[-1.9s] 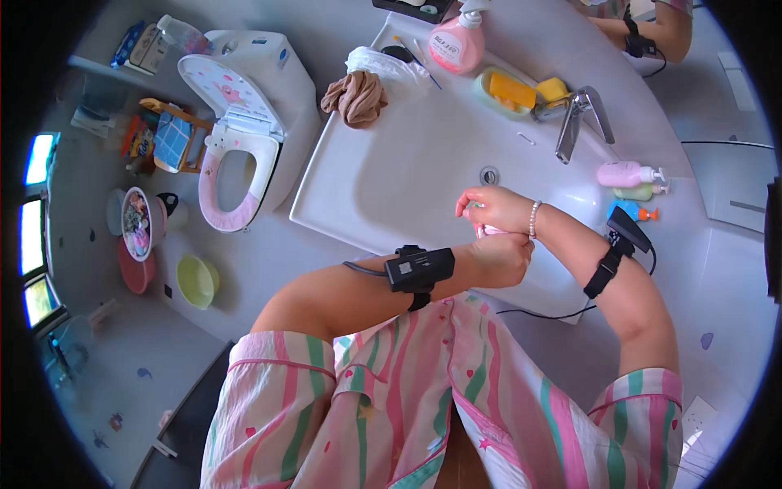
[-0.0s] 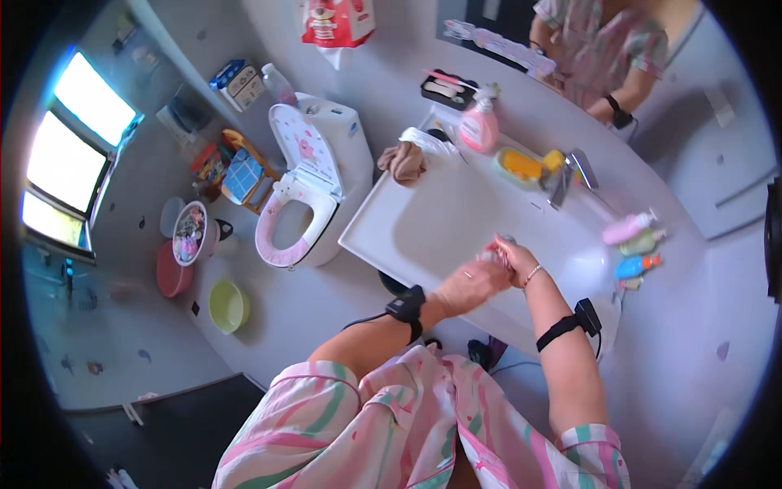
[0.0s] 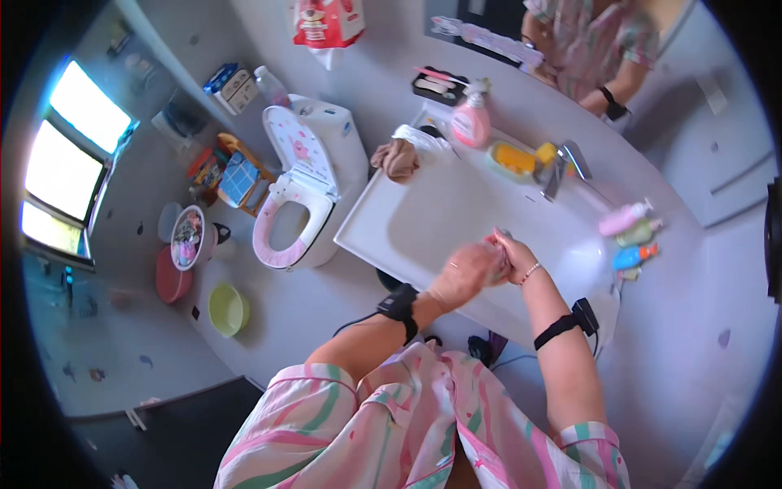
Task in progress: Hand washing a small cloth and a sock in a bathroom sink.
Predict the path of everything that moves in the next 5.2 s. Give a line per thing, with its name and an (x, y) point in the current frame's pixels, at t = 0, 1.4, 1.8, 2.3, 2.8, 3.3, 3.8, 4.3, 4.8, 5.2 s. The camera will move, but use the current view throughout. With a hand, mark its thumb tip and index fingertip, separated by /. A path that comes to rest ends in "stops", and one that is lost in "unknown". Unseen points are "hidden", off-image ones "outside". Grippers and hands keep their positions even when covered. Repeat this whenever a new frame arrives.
pink and green striped cloth: (496, 258) (453, 182) (455, 162) (497, 213) (445, 216) (458, 217) (447, 229) (385, 197) (382, 203) (379, 197)
brown sock: (395, 159) (395, 159) (395, 159) (395, 159) (395, 159) (395, 159) (395, 159) (395, 159) (399, 156) (415, 142)
left hand: (490, 277)/(496, 264) (423, 157)/(457, 155) (424, 129)/(461, 120) (425, 206)/(434, 216) (439, 190)/(456, 192) (424, 176)/(453, 187) (455, 216)/(456, 218) (373, 183)/(374, 174) (397, 221)/(386, 184) (383, 186)/(367, 149)
right hand: (490, 242)/(486, 254) (487, 215)/(507, 187) (467, 218)/(511, 172) (516, 201)/(530, 175) (441, 260)/(440, 224) (499, 222)/(507, 206) (464, 215)/(457, 221) (410, 201)/(407, 197) (405, 165)/(428, 172) (442, 157)/(445, 143)

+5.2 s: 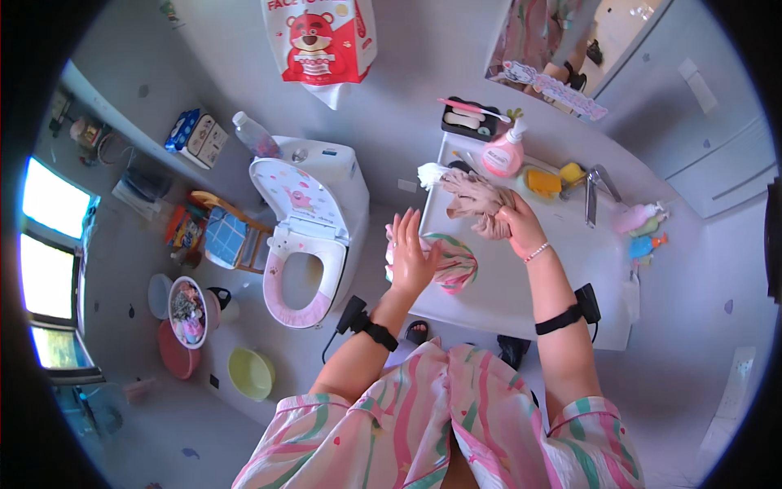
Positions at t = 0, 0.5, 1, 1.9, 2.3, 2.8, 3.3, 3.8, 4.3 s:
brown sock: (479, 203) (520, 264) (537, 273) (555, 278) (644, 301) (608, 289) (581, 284) (560, 280) (544, 276)
left hand: (441, 247)/(419, 212) (511, 257)/(516, 249) (514, 253)/(521, 260) (552, 292)/(543, 279) (612, 300)/(634, 290) (604, 300)/(600, 297) (565, 275)/(559, 276) (562, 278)/(553, 276) (551, 292)/(533, 279)
right hand: (501, 210)/(495, 191) (534, 267)/(533, 242) (533, 286)/(531, 266) (552, 267)/(545, 262) (652, 308)/(644, 264) (601, 236)/(603, 265) (539, 234)/(547, 252) (538, 236)/(544, 253) (550, 251)/(543, 266)

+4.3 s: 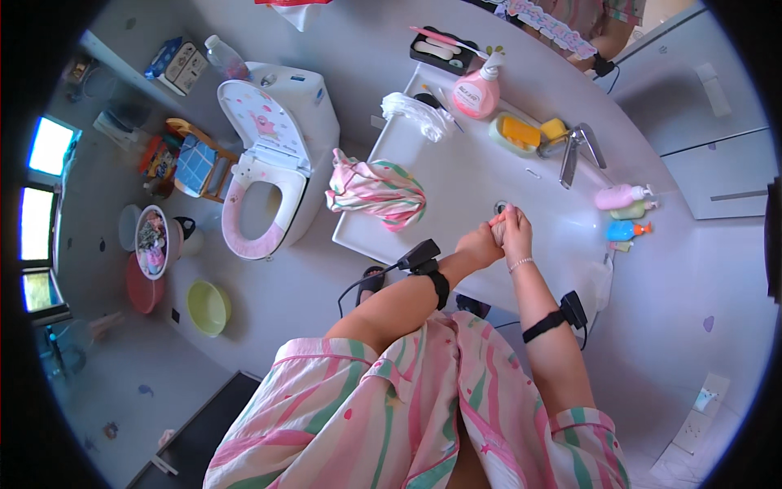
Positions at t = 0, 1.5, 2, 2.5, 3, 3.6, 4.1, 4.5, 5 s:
brown sock: (499, 230) (374, 240) (374, 240) hidden hidden hidden hidden hidden hidden
left hand: (507, 250)/(489, 233) (437, 306)/(447, 301) outside outside outside outside outside outside outside
right hand: (510, 203)/(501, 219) (429, 330)/(464, 303) outside outside outside outside outside outside outside

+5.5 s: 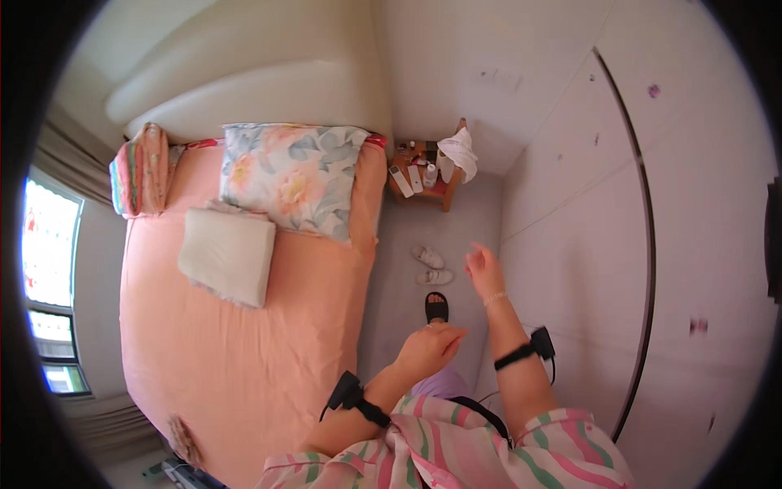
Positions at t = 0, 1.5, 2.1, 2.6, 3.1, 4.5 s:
small white cloth: (458, 153) outside outside outside outside (645, 485)
left hand: (458, 342)/(464, 334) outside outside outside outside outside
right hand: (467, 257)/(470, 248) outside outside outside outside outside

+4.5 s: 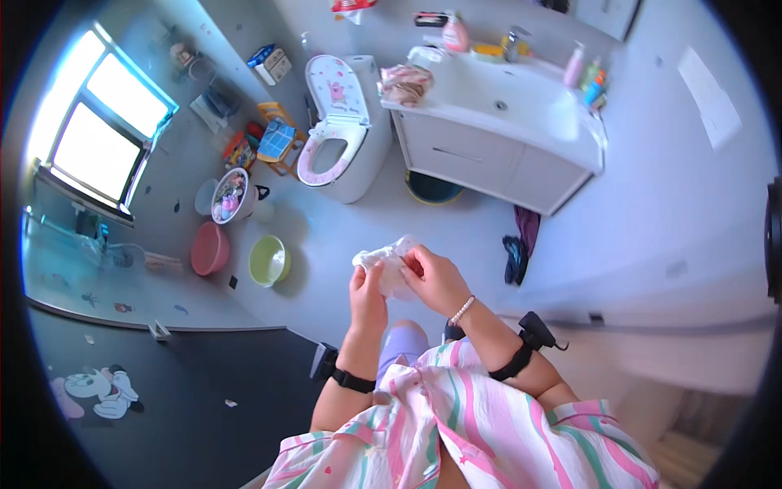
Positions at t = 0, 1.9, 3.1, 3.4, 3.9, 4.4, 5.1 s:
small white cloth: (389, 265) (516, 84) (518, 72) stops
thin white wipe: hidden (581, 79) (589, 127) (588, 143) (589, 145) (577, 156) (487, 129)
left hand: (381, 265)/(383, 258) (515, 75)/(514, 71) (515, 65)/(518, 67) stops
right hand: (407, 271)/(413, 265) (531, 40)/(531, 48) (597, 128)/(599, 126) (597, 140)/(599, 135) (602, 130)/(603, 128) (566, 163)/(574, 149) (480, 137)/(473, 133)

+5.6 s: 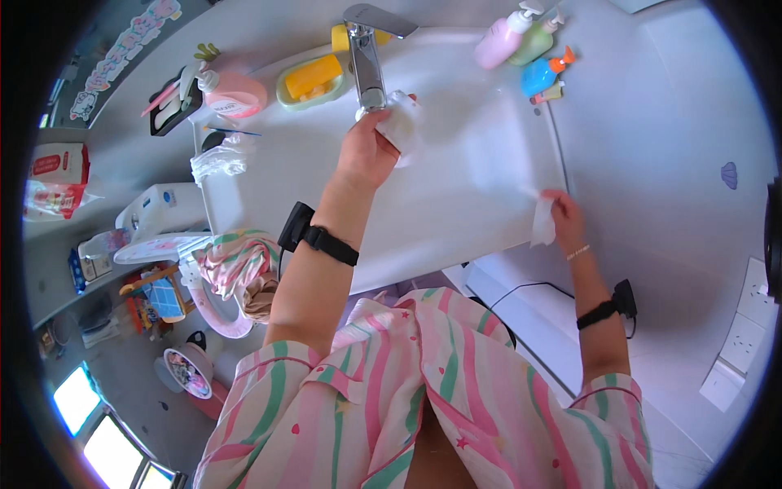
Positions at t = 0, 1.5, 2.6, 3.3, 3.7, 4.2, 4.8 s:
small white cloth: (402, 125) (396, 139) (347, 135) (353, 141) (380, 143) (356, 156) (367, 145)
thin white wipe: (542, 220) (550, 171) stops
left hand: (388, 111)/(402, 98) (376, 112)/(383, 100) (352, 128)/(372, 116) (357, 143)/(377, 133) (362, 144)/(376, 133) (346, 143)/(370, 138) (353, 149)/(359, 139)
right hand: (553, 213)/(544, 199) (415, 61)/(409, 93) (361, 116)/(369, 120) (362, 136)/(364, 138) (388, 107)/(384, 121) (346, 166)/(350, 160) (368, 103)/(378, 113)

